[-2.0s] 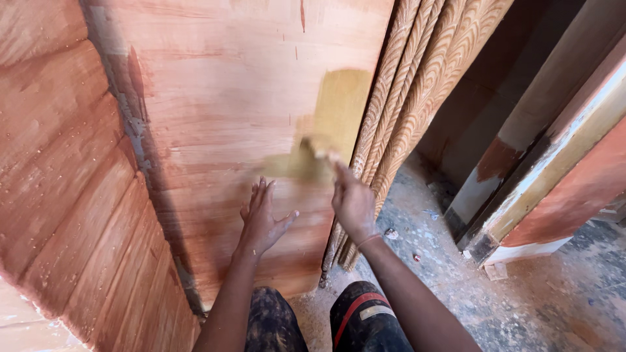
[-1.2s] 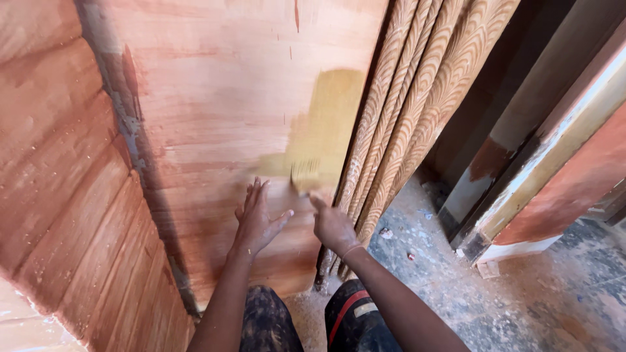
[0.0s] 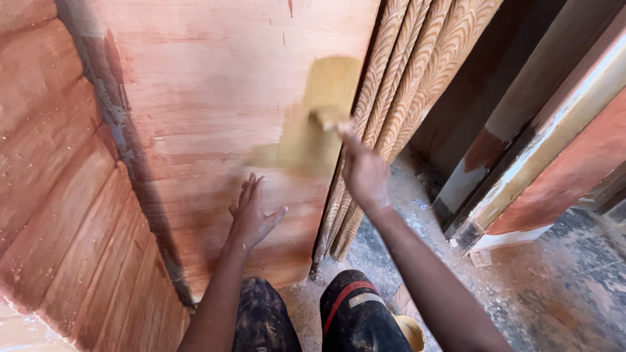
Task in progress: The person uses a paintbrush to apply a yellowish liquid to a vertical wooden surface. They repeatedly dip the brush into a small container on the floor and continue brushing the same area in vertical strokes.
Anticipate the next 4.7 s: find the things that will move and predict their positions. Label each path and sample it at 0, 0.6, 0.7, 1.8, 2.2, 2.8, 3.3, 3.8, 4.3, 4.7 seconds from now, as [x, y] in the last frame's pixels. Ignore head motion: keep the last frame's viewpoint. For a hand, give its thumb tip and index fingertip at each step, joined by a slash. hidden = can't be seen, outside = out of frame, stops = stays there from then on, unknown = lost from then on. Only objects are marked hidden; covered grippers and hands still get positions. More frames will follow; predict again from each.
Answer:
wooden-handled paintbrush: [333, 125] [323, 202] [328, 211] [334, 140] [329, 128] [390, 178] [395, 239] [401, 283] [406, 290] [407, 289]
left hand: [286, 211]/[260, 177] [286, 212]/[261, 178] [285, 212]/[260, 179] [287, 218]/[262, 185] [287, 223]/[264, 188] [319, 237]/[302, 208] [359, 238]/[349, 215] [400, 238]/[390, 217] [396, 256]/[387, 237] [391, 258]/[382, 241]
right hand: [348, 152]/[342, 138] [336, 217]/[330, 209] [340, 216]/[335, 208] [352, 162]/[343, 149] [342, 161]/[340, 146] [408, 205]/[408, 193] [396, 250]/[395, 253] [407, 290]/[403, 288] [405, 296]/[405, 296] [413, 296]/[406, 289]

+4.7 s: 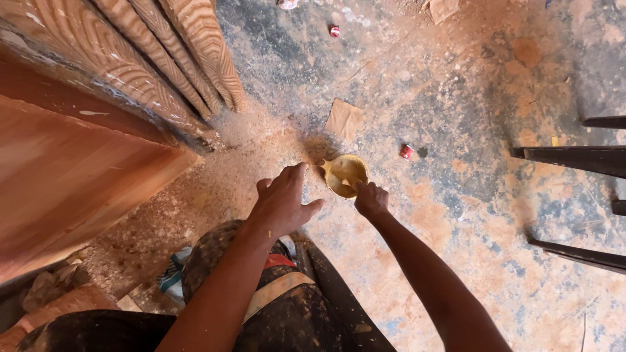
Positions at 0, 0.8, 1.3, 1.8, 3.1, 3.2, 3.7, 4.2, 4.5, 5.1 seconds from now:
wooden-handled paintbrush: [352, 181] [373, 219] [361, 202] [374, 219] hidden hidden hidden hidden hidden hidden
left hand: [320, 205]/[301, 163] [314, 208]/[297, 171] stops
right hand: [360, 191]/[351, 180] [390, 243]/[384, 226] [378, 215]/[376, 220] [394, 238]/[387, 240] unknown

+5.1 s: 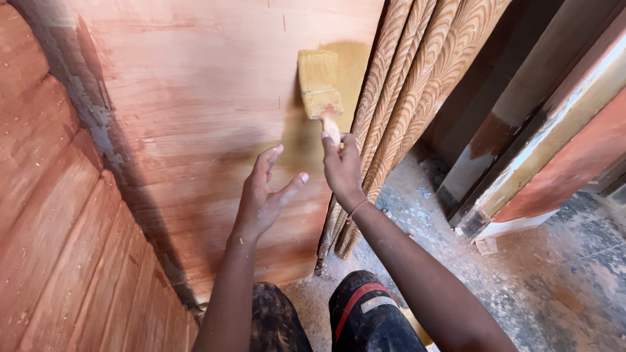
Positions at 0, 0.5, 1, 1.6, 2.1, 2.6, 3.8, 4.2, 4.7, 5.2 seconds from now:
wooden-handled paintbrush: [324, 106] [321, 153] [326, 89] [316, 178] [341, 87] [330, 195] [341, 193] [368, 83] [326, 186] [331, 112]
left hand: [305, 178]/[280, 146] [306, 176]/[280, 145] [310, 178]/[286, 148] [302, 175]/[279, 148] [307, 179]/[284, 153] [307, 177]/[283, 151] [313, 183]/[292, 157] [314, 183]/[294, 160] [313, 187]/[292, 161] [318, 188]/[296, 160]
right hand: [326, 136]/[331, 145] [328, 174]/[332, 180] [332, 115]/[339, 129] [319, 195]/[323, 203] [346, 115]/[346, 128] [335, 206]/[330, 213] [344, 205]/[344, 215] [373, 102]/[364, 114] [331, 205]/[328, 215] [340, 132]/[332, 141]

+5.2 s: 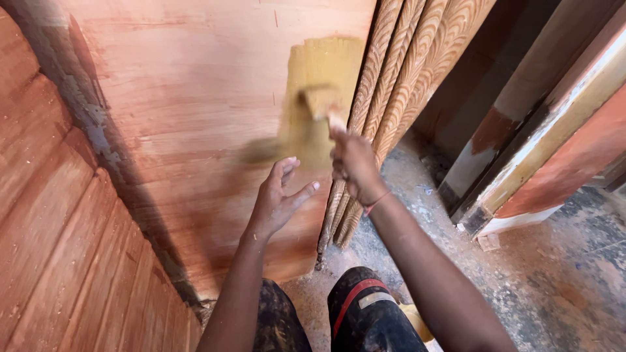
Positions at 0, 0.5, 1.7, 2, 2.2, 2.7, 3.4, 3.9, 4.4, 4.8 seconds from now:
wooden-handled paintbrush: [329, 110] [310, 157] [306, 195] [310, 182] [315, 111] [312, 124] [345, 89] [343, 159] [377, 80] [372, 94]
left hand: [316, 186]/[295, 158] [310, 179]/[294, 158] [290, 170]/[274, 152] [288, 170]/[273, 154] [292, 172]/[274, 153] [294, 176]/[273, 157] [302, 181]/[277, 156] [302, 179]/[275, 141] [301, 185]/[273, 148] [307, 194]/[282, 160]
right hand: [337, 130]/[330, 139] [315, 178]/[315, 189] [311, 214]/[307, 222] [311, 196]/[312, 207] [321, 132]/[319, 142] [318, 150]/[313, 157] [347, 119]/[345, 129] [347, 182]/[342, 191] [378, 100]/[371, 110] [374, 120]/[370, 131]

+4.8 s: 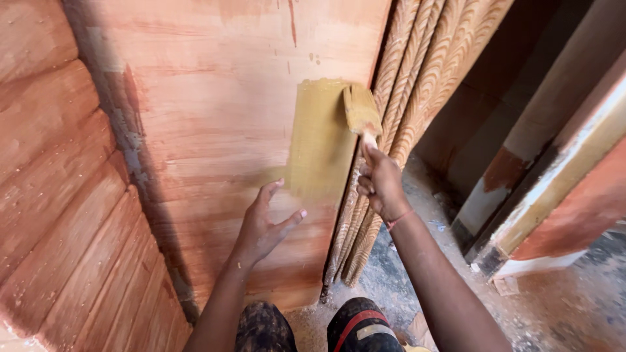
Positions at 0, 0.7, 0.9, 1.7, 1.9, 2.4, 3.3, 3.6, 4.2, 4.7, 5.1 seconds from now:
wooden-handled paintbrush: [366, 124] [302, 204] [294, 196] [318, 204] [324, 205] [352, 206] [323, 210] [358, 206] [357, 207] [296, 215] [363, 206]
left hand: [303, 214]/[282, 183] [298, 221]/[286, 218] [291, 221]/[292, 228] [264, 207]/[267, 201] [257, 206]/[257, 197] [263, 221]/[264, 212] [262, 227]/[261, 221] [265, 227]/[265, 222] [260, 228]/[263, 225] [258, 231]/[261, 228] [264, 231]/[267, 228]
right hand: [368, 147]/[364, 158] [306, 231]/[300, 232] [303, 225]/[301, 208] [322, 237]/[324, 216] [333, 234]/[331, 219] [345, 234]/[354, 218] [328, 244]/[331, 225] [353, 235]/[357, 222] [353, 235]/[360, 221] [311, 249]/[308, 234] [359, 233]/[364, 218]

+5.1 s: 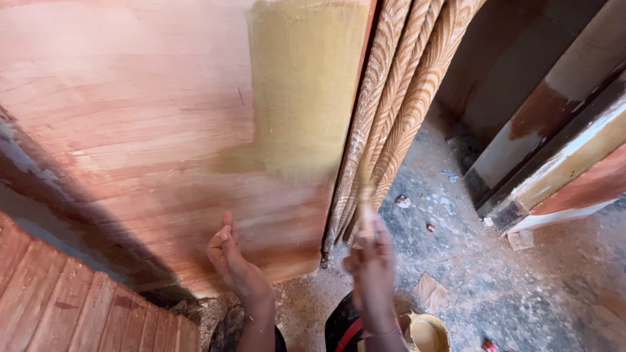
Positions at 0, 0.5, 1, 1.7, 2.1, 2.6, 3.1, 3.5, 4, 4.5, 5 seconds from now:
wooden-handled paintbrush: [365, 194] [385, 192] [319, 199] [323, 200] [312, 198] [327, 200] [291, 201] [221, 214] [272, 207] [360, 193] [274, 202]
left hand: [224, 236]/[229, 230] [215, 239]/[224, 229] [217, 238]/[227, 229] [222, 236]/[233, 228] [212, 236]/[223, 227] [173, 247]/[183, 236] [152, 247]/[165, 234] [156, 247]/[164, 236] [167, 245]/[175, 235] [181, 243]/[189, 233] [189, 243]/[193, 234]
right hand: [358, 234]/[366, 210] [374, 229]/[382, 208] [326, 245]/[330, 220] [329, 243]/[332, 218] [315, 241]/[318, 219] [318, 241]/[326, 221] [285, 244]/[293, 220] [242, 259]/[245, 229] [277, 248]/[280, 229] [356, 235]/[363, 211] [291, 247]/[294, 223]

